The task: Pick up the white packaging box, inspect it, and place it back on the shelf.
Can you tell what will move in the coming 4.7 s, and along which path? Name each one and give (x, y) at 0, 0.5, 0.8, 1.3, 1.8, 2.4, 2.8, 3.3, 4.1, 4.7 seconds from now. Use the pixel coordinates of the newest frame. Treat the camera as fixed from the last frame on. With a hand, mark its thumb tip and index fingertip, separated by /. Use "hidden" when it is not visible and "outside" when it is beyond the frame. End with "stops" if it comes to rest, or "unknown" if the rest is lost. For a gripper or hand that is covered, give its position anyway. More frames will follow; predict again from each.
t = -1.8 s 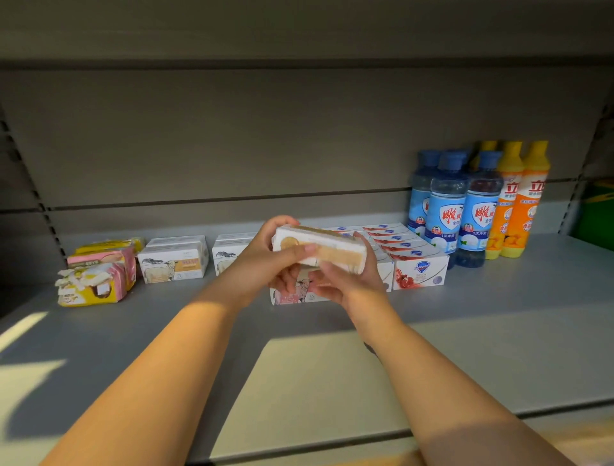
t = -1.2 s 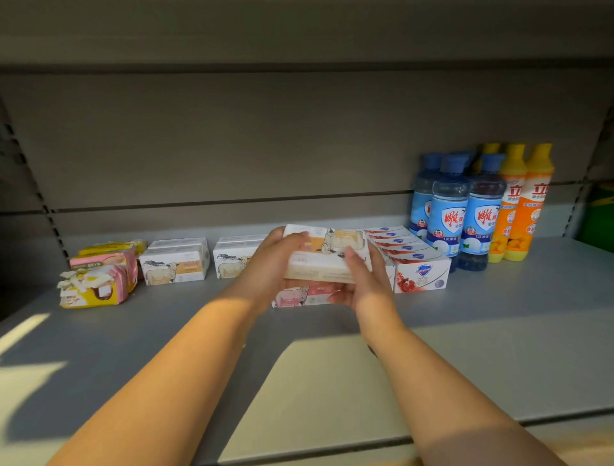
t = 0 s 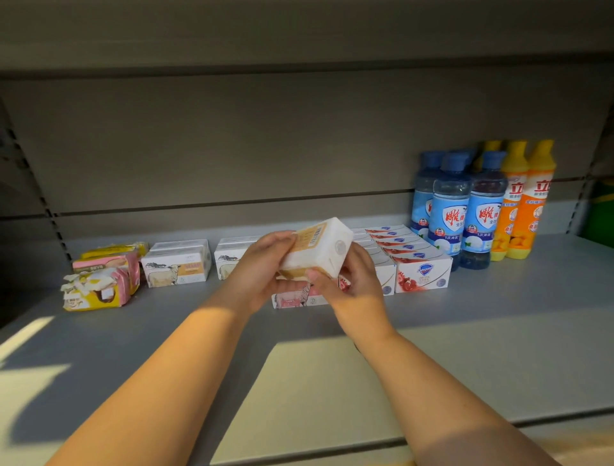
white soap box with orange label: (317, 250) (335, 265) (319, 270) (314, 258) (223, 256) (221, 290) (240, 270) (242, 267) (233, 268) (233, 268)
left hand: (296, 236)/(305, 234) (295, 218)/(311, 251) (320, 255)/(318, 254) (301, 265)/(315, 282) (214, 255)/(225, 235) (205, 291)/(211, 273) (236, 276)/(210, 259) (256, 276)/(214, 246) (192, 276)/(185, 245) (198, 262)/(176, 261)
right hand: (306, 271)/(320, 243) (308, 272)/(331, 254) (291, 292)/(312, 250) (308, 271)/(326, 240) (284, 327)/(275, 309) (287, 332)/(278, 322) (285, 333)/(275, 315) (285, 332)/(273, 315) (282, 332)/(271, 316) (286, 328)/(275, 313)

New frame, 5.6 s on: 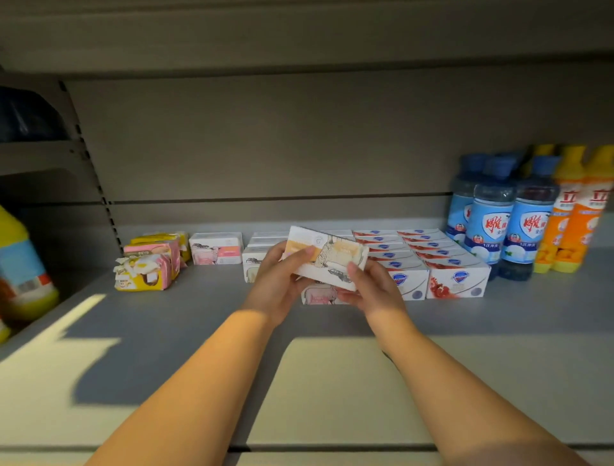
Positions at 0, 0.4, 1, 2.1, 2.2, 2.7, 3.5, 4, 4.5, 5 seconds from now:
white soap box with orange label: (325, 258) (343, 266) (355, 262) (345, 256) (347, 251) (341, 259) (319, 283) (346, 268) (331, 271) (331, 276)
left hand: (315, 251)/(313, 245) (323, 255)/(327, 256) (314, 233)/(331, 259) (330, 259)/(323, 250) (319, 241)/(336, 263) (324, 246)/(337, 270) (298, 254)/(318, 259) (337, 275)/(325, 227) (320, 245)/(311, 258) (302, 259)/(315, 283)
right hand: (347, 264)/(346, 261) (371, 251)/(361, 258) (349, 256)/(355, 254) (359, 245)/(351, 252) (339, 264)/(343, 254) (324, 289)/(344, 233) (326, 294)/(339, 261) (360, 254)/(356, 270) (371, 249)/(333, 276) (328, 287)/(350, 248)

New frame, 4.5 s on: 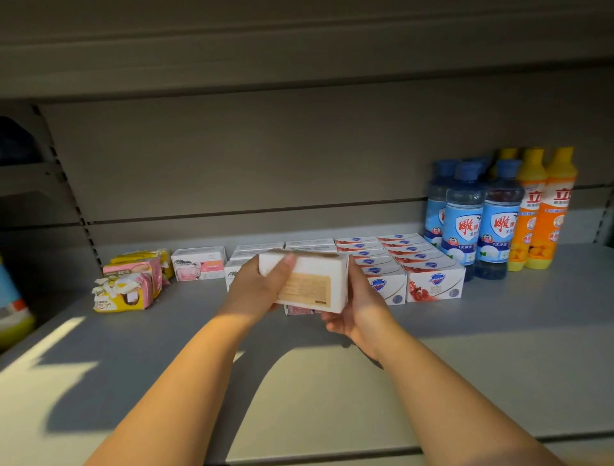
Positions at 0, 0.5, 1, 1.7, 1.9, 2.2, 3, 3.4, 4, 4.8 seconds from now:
white soap box with orange label: (305, 281) (305, 287) (292, 286) (221, 309) (240, 299) (246, 289) (234, 289) stops
white soap box with pink label: (200, 263) (200, 263) (200, 263) (200, 263) (200, 263) (200, 263) (200, 263) (205, 261) (203, 272) (245, 285)
left hand: (295, 255)/(289, 269) (280, 270)/(293, 294) (291, 252)/(286, 264) (236, 315)/(226, 283) (245, 297)/(211, 261) (268, 295)/(230, 266) (202, 274)/(199, 268) (215, 269)/(204, 239) (201, 277)/(199, 263) (233, 268)/(233, 279)
right hand: (347, 256)/(311, 285) (306, 296)/(325, 257) (314, 275)/(311, 286) (294, 330)/(290, 315) (295, 330)/(290, 318) (295, 330)/(289, 318) (292, 332)/(282, 318) (290, 331)/(279, 320) (292, 330)/(283, 320) (287, 332)/(284, 276)

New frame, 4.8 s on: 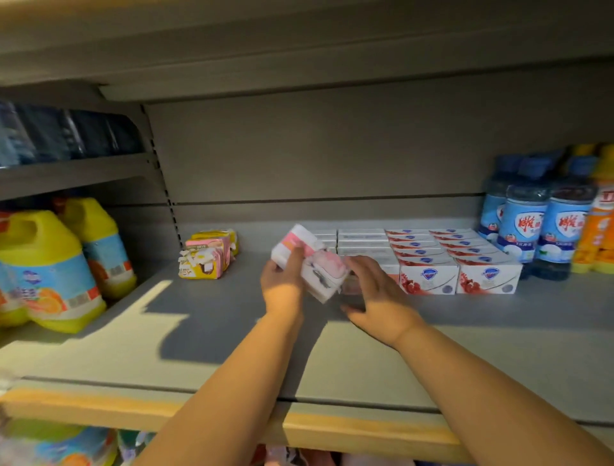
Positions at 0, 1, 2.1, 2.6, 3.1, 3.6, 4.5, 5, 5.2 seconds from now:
white soap box with pink label: (310, 262) (361, 274) (363, 267) (363, 272) (349, 276) (348, 276) (351, 282) (312, 292) (295, 285)
left hand: (299, 247)/(297, 257) (362, 291)/(333, 240) (326, 262)/(357, 287) (341, 263)/(346, 265) (353, 292)/(366, 309) (321, 247)/(340, 259) (325, 277)/(335, 277) (279, 302)/(290, 281) (267, 291)/(274, 272)
right hand: (342, 307)/(342, 258) (380, 259)/(357, 275) (362, 261)/(377, 250) (375, 252)/(374, 263) (329, 293)/(352, 236) (341, 304)/(345, 256) (353, 276)/(355, 264) (342, 318)/(339, 287) (342, 321)/(338, 296)

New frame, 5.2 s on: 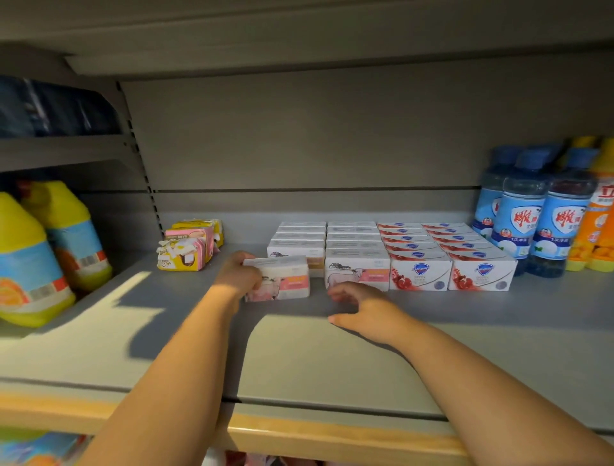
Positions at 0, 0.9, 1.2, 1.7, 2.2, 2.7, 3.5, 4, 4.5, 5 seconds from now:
white soap box with pink label: (277, 279) (291, 267) (285, 265) stops
crumpled yellow and pink soap packet: (181, 254) (181, 254) (181, 254) (180, 250) (205, 217) (302, 237) (302, 247) (301, 241) (315, 255) (403, 303)
left hand: (251, 284)/(258, 265) (294, 255)/(264, 237) (228, 250)/(232, 250) (214, 252)/(166, 243) (208, 193)/(213, 203) (290, 214)/(324, 239) (292, 251)/(302, 237) (291, 226)/(303, 258) (304, 247)/(304, 238) (355, 317)/(361, 300)
right hand: (329, 318)/(325, 290) (328, 307)/(325, 308) (277, 306)/(266, 300) (274, 305)/(265, 296) (281, 290)/(269, 278) (292, 252)/(301, 238) (299, 246)/(280, 265) (299, 254)/(317, 232) (320, 241)/(317, 246) (397, 289)/(415, 278)

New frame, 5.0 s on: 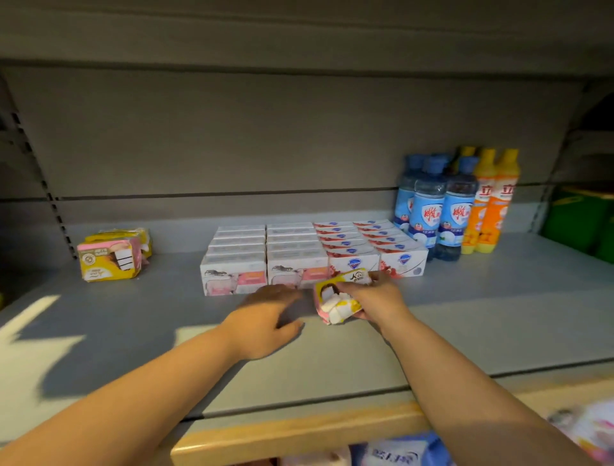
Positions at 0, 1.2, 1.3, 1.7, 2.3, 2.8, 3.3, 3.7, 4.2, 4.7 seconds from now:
crumpled yellow and pink soap packet: (342, 297) (397, 291) stops
yellow and pink soap packet: (109, 260) (109, 260) (109, 260) (113, 255) (111, 258) (104, 248) (205, 281) (271, 313) (331, 316) (357, 303)
left hand: (300, 315)/(304, 298) (192, 280)/(198, 283) (170, 271)/(173, 268) (141, 263)/(116, 233) (121, 254)/(98, 247) (124, 253)/(111, 254) (196, 260)/(211, 260) (260, 297)/(261, 291) (276, 332)/(273, 325) (272, 329)/(273, 321)
right hand: (335, 284)/(350, 272) (239, 317)/(241, 325) (228, 315)/(232, 322) (225, 314)/(211, 308) (221, 312)/(209, 304) (223, 312)/(214, 305) (249, 269)/(241, 276) (255, 318)/(261, 300) (325, 325)/(321, 290) (329, 303)/(345, 276)

